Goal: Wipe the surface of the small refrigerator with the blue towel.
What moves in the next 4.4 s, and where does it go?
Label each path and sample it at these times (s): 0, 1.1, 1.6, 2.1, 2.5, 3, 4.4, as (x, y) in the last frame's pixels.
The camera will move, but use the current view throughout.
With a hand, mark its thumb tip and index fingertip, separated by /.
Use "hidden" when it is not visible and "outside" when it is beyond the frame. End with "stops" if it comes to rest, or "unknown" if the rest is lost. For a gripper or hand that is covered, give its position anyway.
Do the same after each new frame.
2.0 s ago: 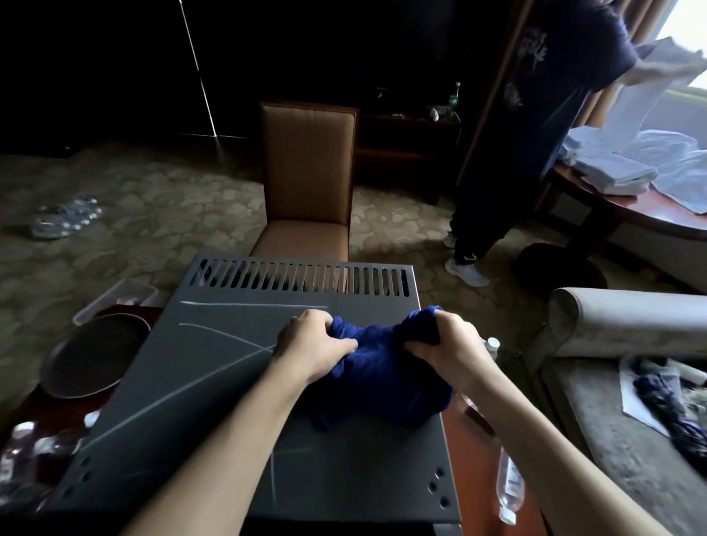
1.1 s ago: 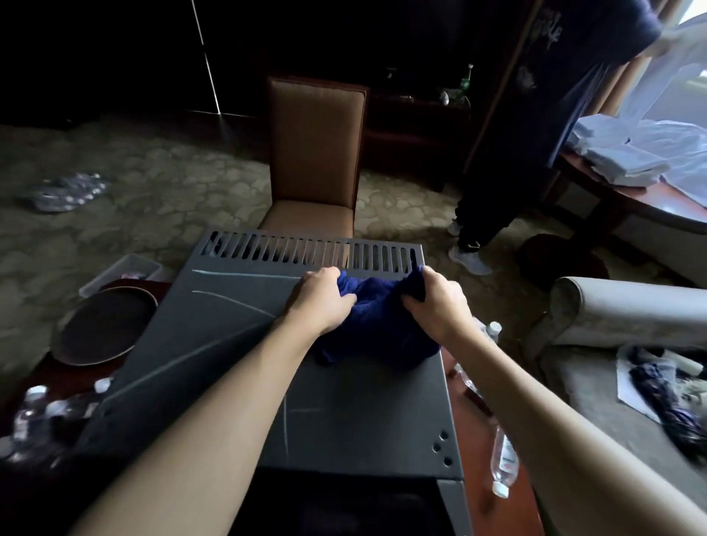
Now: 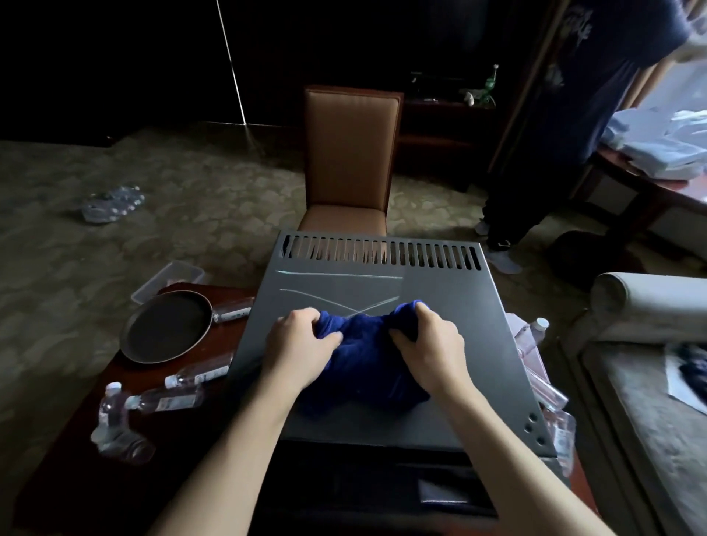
blue towel: (365, 356) (297, 407) (346, 314) (332, 359) (368, 298) (375, 276) (305, 300)
left hand: (338, 328)/(318, 336) (275, 365)/(256, 365) (326, 287)/(306, 281) (316, 340)/(309, 320) (346, 276)/(340, 265) (349, 259)/(352, 247) (272, 287)/(282, 273)
right hand: (397, 325)/(404, 319) (335, 396)/(338, 375) (374, 288)/(394, 280) (341, 355)/(363, 326) (378, 289)/(391, 273) (382, 268)/(395, 256) (310, 291)/(322, 278)

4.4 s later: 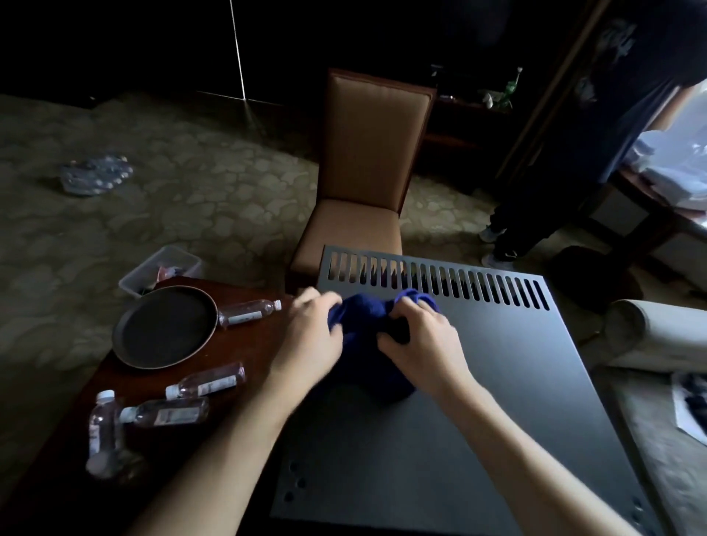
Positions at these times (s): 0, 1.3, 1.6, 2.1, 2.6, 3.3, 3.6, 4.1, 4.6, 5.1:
blue towel: (370, 340) (520, 290) (488, 303) (351, 281) (346, 415) outside outside outside outside outside
left hand: (331, 321)/(340, 304) (495, 263)/(496, 254) (458, 283)/(462, 265) (311, 277)/(319, 256) (303, 395)/(323, 358) outside outside outside outside outside
right hand: (379, 332)/(390, 315) (535, 280)/(542, 271) (503, 294)/(512, 281) (360, 270)/(368, 252) (361, 401)/(380, 376) outside outside outside outside outside

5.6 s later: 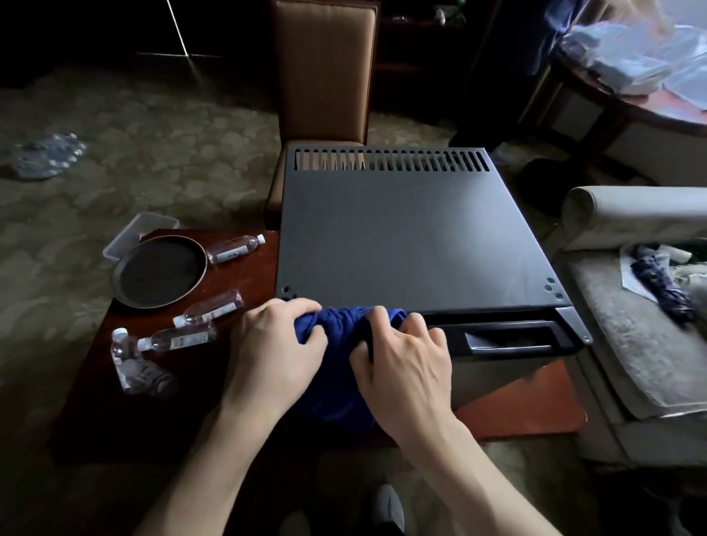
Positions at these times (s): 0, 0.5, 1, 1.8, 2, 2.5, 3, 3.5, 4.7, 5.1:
blue towel: (338, 365) (273, 366) (369, 361) (444, 359) (340, 362) (281, 363) (515, 347) (464, 350) (501, 348) (545, 316)
left hand: (314, 324)/(321, 308) (252, 340)/(252, 327) (356, 320)/(356, 313) (416, 320)/(408, 305) (312, 327)/(309, 312) (258, 332)/(259, 316) (508, 311)/(498, 301) (444, 324)/(442, 307) (488, 318)/(486, 299) (528, 278)/(520, 259)
right hand: (370, 344)/(380, 343) (302, 357)/(301, 337) (396, 343)/(398, 336) (466, 329)/(479, 327) (366, 339)/(372, 339) (306, 353)/(307, 339) (536, 337)/(535, 330) (491, 338)/(488, 327) (526, 340)/(524, 327) (566, 283)/(564, 266)

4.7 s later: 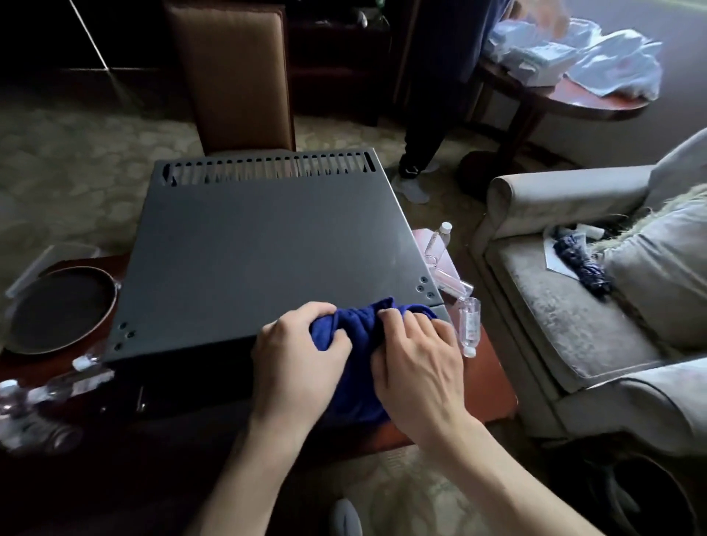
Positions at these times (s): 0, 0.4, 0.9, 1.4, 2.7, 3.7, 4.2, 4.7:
blue towel: (358, 360) (405, 319) (396, 295) (443, 342) (415, 439) (420, 414) stops
left hand: (338, 331)/(338, 310) (382, 282)/(374, 263) (369, 255)/(365, 245) (409, 334)/(401, 317) (404, 443)/(394, 443) (412, 420)/(400, 417) stops
right hand: (386, 348)/(387, 333) (423, 283)/(428, 264) (409, 257)/(407, 242) (440, 298)/(439, 287) (415, 413)/(412, 403) (421, 386)/(416, 369) (426, 385)/(424, 375) (421, 386)/(417, 379)

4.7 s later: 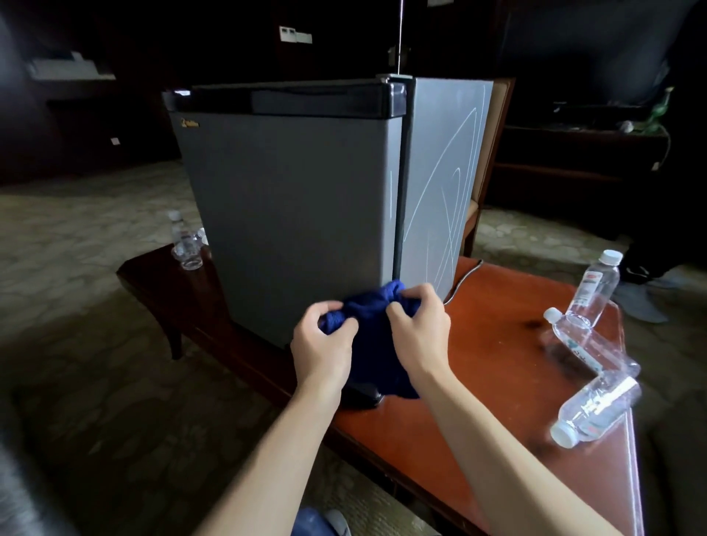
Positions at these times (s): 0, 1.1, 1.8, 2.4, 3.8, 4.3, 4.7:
blue towel: (373, 337) (377, 357) (387, 416) (391, 361) (405, 215) (399, 284) (393, 330)
left hand: (353, 318)/(345, 303) (358, 348)/(350, 331) (370, 400)/(362, 384) (373, 345)/(364, 327) (373, 185)/(355, 169) (374, 270)/(360, 256) (371, 320)/(359, 305)
right hand: (397, 305)/(398, 296) (395, 330)/(397, 325) (400, 379)/(405, 376) (405, 323)/(409, 318) (424, 138)/(435, 139) (413, 219)/(424, 221) (409, 274)/(419, 276)

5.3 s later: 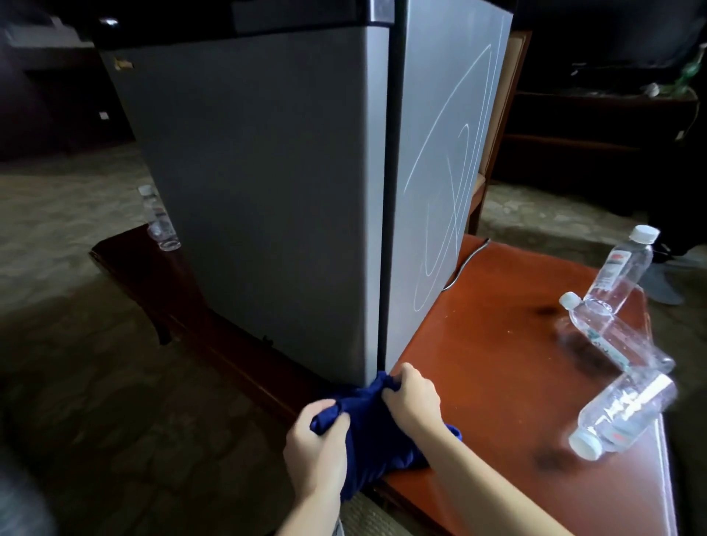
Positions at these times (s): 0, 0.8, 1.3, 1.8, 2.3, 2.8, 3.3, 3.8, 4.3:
blue towel: (376, 433) (377, 428) (393, 444) (376, 433) (377, 430) (409, 420) (451, 416) (443, 368) (449, 372)
left hand: (343, 413)/(337, 402) (350, 406)/(342, 395) (355, 415)/(350, 409) (342, 414)/(335, 401) (348, 405)/(341, 396) (371, 403)/(364, 388) (408, 364)/(409, 340) (417, 356)/(396, 332) (409, 351)/(401, 333)
right hand: (387, 391)/(393, 385) (393, 383)/(396, 380) (401, 398)/(403, 398) (393, 383)/(394, 390) (391, 382)/(397, 383) (423, 368)/(436, 382) (455, 361)/(463, 385) (434, 338)/(428, 319) (441, 344)/(431, 333)

